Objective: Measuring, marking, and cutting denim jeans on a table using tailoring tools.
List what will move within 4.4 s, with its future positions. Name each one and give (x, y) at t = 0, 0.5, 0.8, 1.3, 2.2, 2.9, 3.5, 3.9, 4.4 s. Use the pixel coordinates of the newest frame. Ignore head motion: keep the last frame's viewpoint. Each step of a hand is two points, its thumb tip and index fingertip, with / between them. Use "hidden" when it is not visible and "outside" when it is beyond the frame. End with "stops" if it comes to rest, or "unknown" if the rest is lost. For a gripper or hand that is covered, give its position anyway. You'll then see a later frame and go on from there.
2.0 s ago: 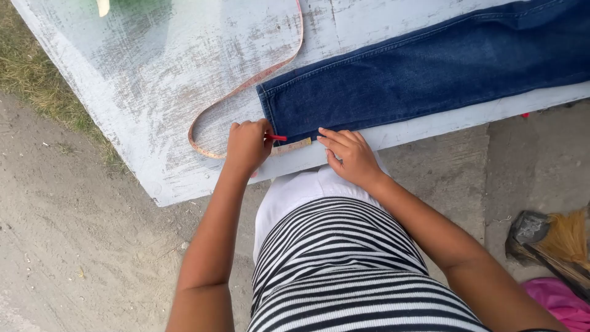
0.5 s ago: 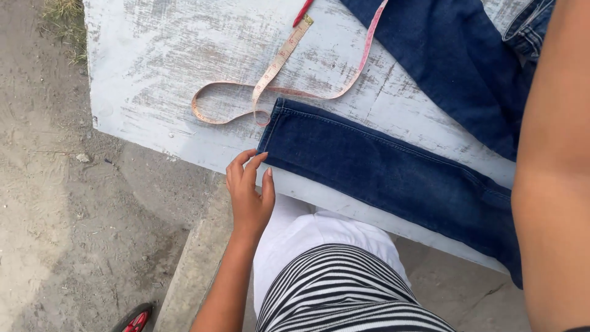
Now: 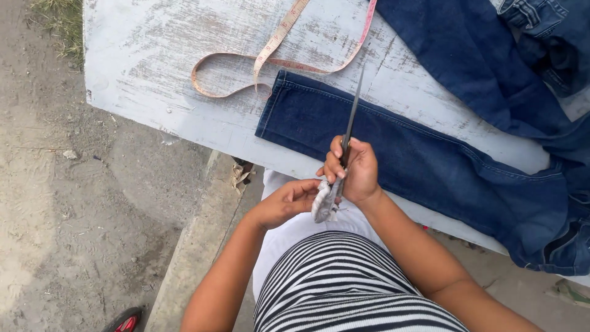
tailor's scissors: (343, 157) (269, 207) (272, 201) (278, 182) (281, 179) (285, 170) (285, 170) (291, 158) (289, 158)
left hand: (324, 204)/(337, 187) (269, 251)/(265, 243) (268, 245)/(267, 236) (273, 223)/(273, 212) (275, 219)/(274, 217) (280, 214)/(275, 206) (278, 211)/(280, 209) (289, 197)/(283, 192) (285, 198)/(288, 195)
right hand: (356, 138)/(339, 154) (291, 136)/(312, 94) (300, 135)/(319, 96) (298, 150)/(327, 101) (297, 149)/(328, 101) (299, 156)/(331, 101) stops

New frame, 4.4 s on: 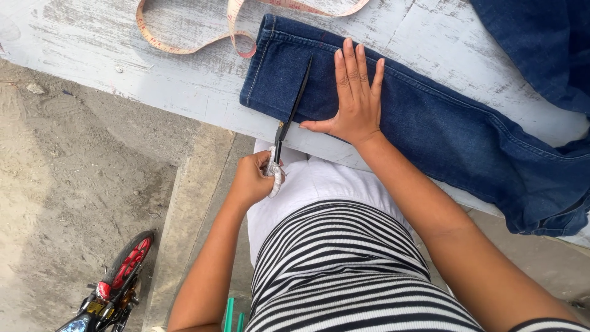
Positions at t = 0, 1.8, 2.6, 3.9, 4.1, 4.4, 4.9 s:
tailor's scissors: (283, 127) (312, 99) (331, 101) (408, 123) (466, 111) (525, 138) outside
left hand: (278, 175)/(282, 172) (298, 145)/(291, 142) (295, 155)/(289, 134) (286, 151)/(296, 131) (296, 118)/(303, 101) (313, 115)/(317, 96) (415, 151)/(416, 128)

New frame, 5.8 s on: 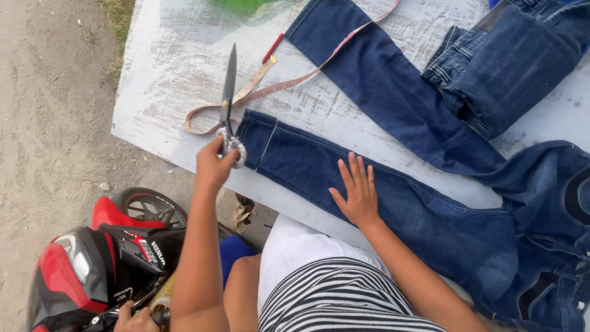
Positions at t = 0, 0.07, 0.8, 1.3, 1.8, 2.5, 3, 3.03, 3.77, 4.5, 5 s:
blue denim jeans: (452, 226) (452, 226) (492, 190) (467, 189) (484, 199) outside (515, 191) (521, 192) (496, 204) (463, 193) (463, 193)
pink measuring tape: (300, 79) (300, 79) (335, 59) outside outside stops
tailor's scissors: (226, 109) (220, 96) (229, 45) stops
small denim cuff piece: (255, 138) (255, 138) (255, 138) (255, 138) (255, 138) (255, 138) (255, 138) (255, 138) (255, 138) (263, 136) (307, 93)
left hand: (239, 153)/(229, 141) (230, 142)/(222, 133) (298, 82)/(297, 77) (283, 13)/outside (306, 67)/(302, 62) (326, 30)/(329, 18) (261, 45)/(258, 40) (264, 47)/(262, 43) (296, 97)/(292, 92) (253, 129)/(264, 111) (286, 118)/(285, 116)
right hand: (332, 188)/(342, 161) (326, 184)/(335, 157) (409, 224)/(427, 202) (420, 198)/(438, 193) (469, 235)/(477, 231) outside (471, 212)/(466, 204) (473, 211)/(469, 204) (529, 237)/(542, 229) (378, 150)/(402, 128) (319, 131)/(327, 110)

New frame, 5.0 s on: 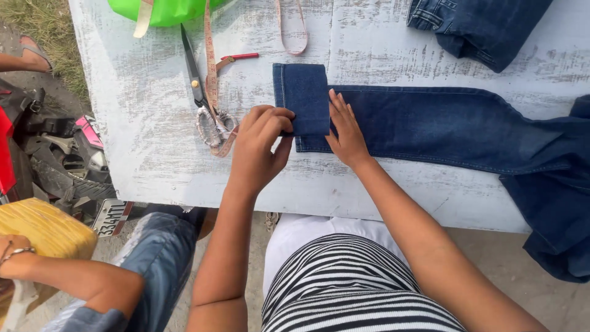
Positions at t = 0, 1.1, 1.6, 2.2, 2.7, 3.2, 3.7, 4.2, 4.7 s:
small denim cuff piece: (302, 100) (318, 121) (323, 124) (320, 123) (318, 123) stops
left hand: (291, 134)/(291, 135) (303, 95)/(299, 89) (316, 105)/(306, 98) (309, 141)/(301, 132) (306, 146)/(299, 141) (305, 147)/(298, 147) (303, 153)/(301, 156) stops
right hand: (323, 126)/(325, 102) (331, 145)/(335, 138) (325, 105)/(321, 91) (316, 94)/(315, 90) (313, 92)/(312, 88) (313, 91)/(308, 88) (307, 123)/(304, 90) (304, 138)/(302, 97) (301, 144)/(302, 98)

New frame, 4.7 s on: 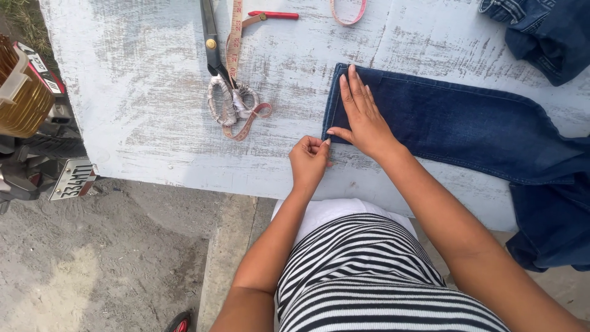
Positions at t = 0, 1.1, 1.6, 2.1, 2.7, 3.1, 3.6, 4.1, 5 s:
red marking pencil: (275, 15) (275, 15) (275, 15) (275, 15) (282, 12) (377, 46) (400, 53) (397, 61) (358, 59)
left hand: (328, 143)/(326, 147) (326, 99)/(326, 103) (326, 99)/(326, 101) (366, 72)/(364, 69) (270, 25)/(273, 12) (376, 51)/(382, 33) (395, 58)/(398, 53) (385, 62)/(393, 61) (359, 60)/(353, 58)
right hand: (326, 130)/(339, 79) (323, 138)/(339, 80) (322, 139)/(337, 82) (319, 135)/(336, 89) (323, 135)/(339, 80) (319, 135)/(339, 80) (314, 133)/(333, 84) (312, 134)/(329, 88) (342, 135)/(349, 89)

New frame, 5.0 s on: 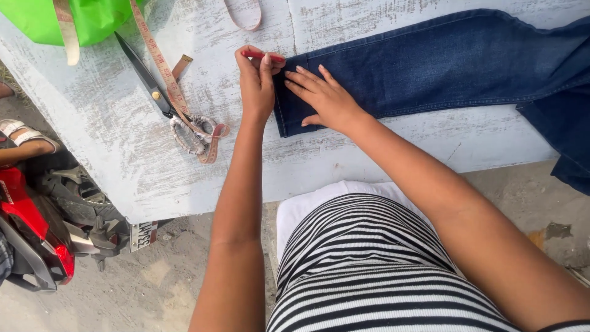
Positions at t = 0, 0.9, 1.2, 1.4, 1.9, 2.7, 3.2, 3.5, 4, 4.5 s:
red marking pencil: (264, 56) (273, 142) (274, 140) (274, 140) (276, 140) (320, 137) (320, 134) (287, 140) (230, 89) (230, 89)
small denim cuff piece: (295, 103) (295, 103) (295, 103) (295, 103) (295, 103) (295, 103) (295, 103) (295, 103) (299, 101) (192, 23)
left hand: (265, 57)/(263, 56) (282, 136)/(282, 141) (282, 137)/(283, 142) (281, 137)/(282, 142) (281, 138)/(282, 143) (321, 144)/(321, 156) (323, 147)/(323, 153) (289, 141)/(289, 148) (200, 141)/(187, 133) (208, 135)/(192, 136)
right hand: (302, 125)/(285, 83) (305, 127)/(286, 84) (304, 127)/(286, 84) (303, 130)/(286, 84) (302, 131)/(288, 82) (303, 132)/(288, 82) (304, 133)/(288, 82) (298, 127)/(286, 82) (279, 78)/(271, 64) unknown

